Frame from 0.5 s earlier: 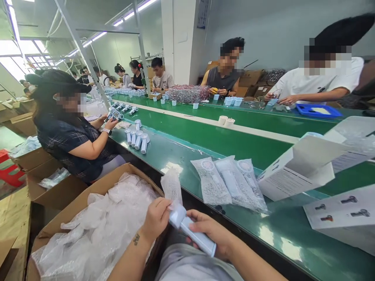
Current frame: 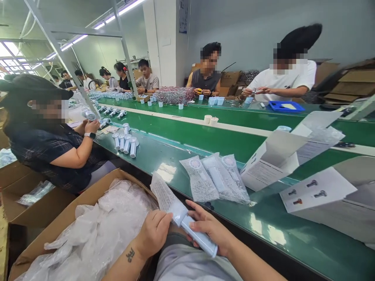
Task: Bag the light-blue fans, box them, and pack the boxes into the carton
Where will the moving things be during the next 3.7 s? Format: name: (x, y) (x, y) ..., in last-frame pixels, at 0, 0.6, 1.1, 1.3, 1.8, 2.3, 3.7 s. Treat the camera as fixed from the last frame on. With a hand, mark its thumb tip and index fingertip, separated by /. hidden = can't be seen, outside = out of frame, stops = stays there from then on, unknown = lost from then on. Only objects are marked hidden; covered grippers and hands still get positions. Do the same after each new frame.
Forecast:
light-blue handheld fan: (192, 228) (199, 248) (206, 231) (225, 231) (312, 225) (349, 122) (333, 140)
bubble-wrap bag: (166, 197) (163, 224) (186, 215) (216, 224) (257, 206) (301, 128) (308, 141)
small white fan box: (271, 162) (271, 162) (271, 162) (271, 162) (271, 162) (273, 168) (283, 172)
left hand: (168, 222)/(174, 216) (191, 232)/(198, 227) unknown
right hand: (190, 224)/(187, 204) (192, 233)/(191, 237) (212, 245)/(219, 250) (230, 256)/(237, 259) (312, 195)/(293, 202) (278, 163)/(289, 144) (281, 149)/(287, 142)

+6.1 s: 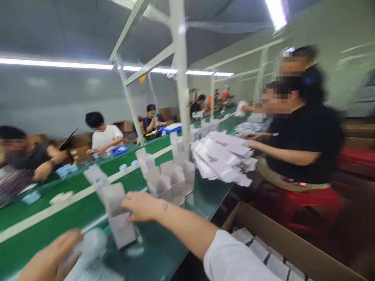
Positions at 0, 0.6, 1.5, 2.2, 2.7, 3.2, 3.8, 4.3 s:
bubble-wrapped light-blue fan: (85, 250) (94, 208) (109, 209) hidden hidden hidden hidden hidden
bubble-wrapped light-blue fan: outside outside outside outside outside outside (90, 215) (113, 232)
small white fan box: (120, 218) (114, 229) (108, 232) (57, 219) (55, 209) (48, 205) stops
small white fan box: (158, 187) (158, 187) (158, 187) (155, 194) (136, 207) (123, 226) (120, 248) (122, 262)
left hand: (80, 258)/(90, 241) (86, 209)/(85, 205) (103, 210)/(111, 206) (59, 230)/(62, 227) (67, 215)/(70, 213) outside (70, 226)/(66, 212) (105, 228)/(117, 216)
right hand: (129, 224)/(126, 210) (125, 221)/(118, 209) (122, 226)/(117, 205) (166, 195)/(164, 189) (150, 212)/(152, 212) (141, 236)/(127, 220) (129, 237)/(121, 214) (129, 253)/(124, 223)

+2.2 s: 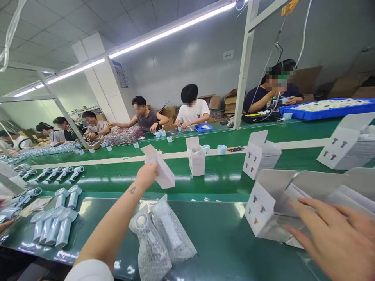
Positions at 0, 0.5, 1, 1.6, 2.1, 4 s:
bubble-wrapped light-blue fan: (172, 229) (172, 229) (168, 226) (195, 189) (208, 215) hidden
small white fan box: (160, 169) (158, 160) stops
small white fan box: (272, 207) (236, 207) (215, 213) (207, 228) (206, 238) (137, 165)
small white fan box: (322, 199) (322, 199) (322, 199) (322, 199) (322, 199) (189, 208)
left hand: (156, 173)/(157, 173) (160, 166)/(161, 165) (170, 240)/(190, 242) (175, 186)/(171, 171) (196, 203)/(208, 199) (138, 175)/(142, 173)
right hand: (292, 220)/(285, 205) (252, 221)/(249, 220) (226, 234)/(213, 206) (214, 225)/(206, 195) (212, 240)/(208, 206) (195, 222)/(193, 218)

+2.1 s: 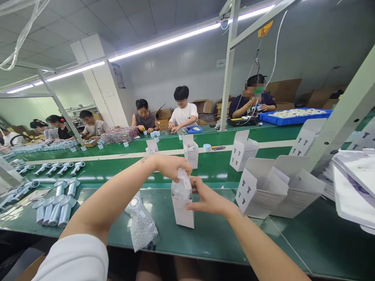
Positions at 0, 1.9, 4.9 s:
small white fan box: (183, 207) (132, 158) (142, 163)
small white fan box: (261, 190) (179, 191) (119, 163)
left hand: (176, 179)/(185, 176) (133, 166)/(137, 165) (119, 161)/(119, 161)
right hand: (187, 206)/(187, 185) (176, 196)/(175, 193) unknown

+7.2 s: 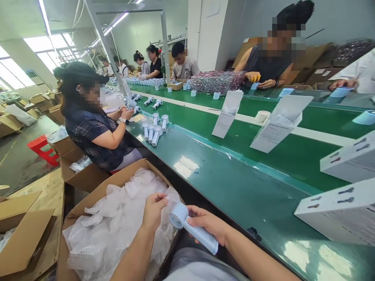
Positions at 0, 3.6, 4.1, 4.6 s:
light-blue handheld fan: (192, 227) hidden (198, 223) (205, 231)
bubble-wrap bag: (168, 203) (190, 203) (195, 208) (200, 212)
left hand: (170, 201)/(168, 199) (188, 216)/(190, 209) unknown

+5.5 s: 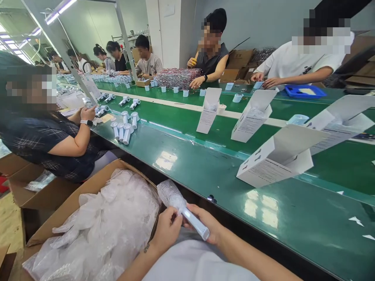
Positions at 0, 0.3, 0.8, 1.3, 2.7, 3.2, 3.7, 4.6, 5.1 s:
light-blue handheld fan: (189, 216) (191, 232) (204, 206) (347, 126) hidden hidden hidden hidden hidden
light-blue handheld fan: (127, 133) (127, 133) (127, 133) (127, 133) (127, 133) (127, 133) (162, 141) (165, 204) (164, 209)
bubble-wrap bag: (171, 195) (185, 218) (204, 206) (347, 126) hidden hidden hidden hidden hidden
bubble-wrap bag: hidden hidden hidden hidden hidden hidden hidden (90, 202) (139, 185)
small white fan box: (277, 159) (277, 159) (277, 159) (277, 164) (193, 103) (192, 110) stops
left hand: (179, 215)/(180, 221) (185, 227)/(180, 238) (207, 215)/(202, 185) (309, 121)/(305, 120) (192, 108)/(196, 107) (170, 109)/(170, 110) (160, 145)/(164, 152) (90, 200)/(91, 204) (134, 194)/(123, 194)
right hand: (184, 204)/(187, 210) (192, 224)/(199, 228) (221, 196)/(214, 197) (286, 163)/(292, 135) unknown

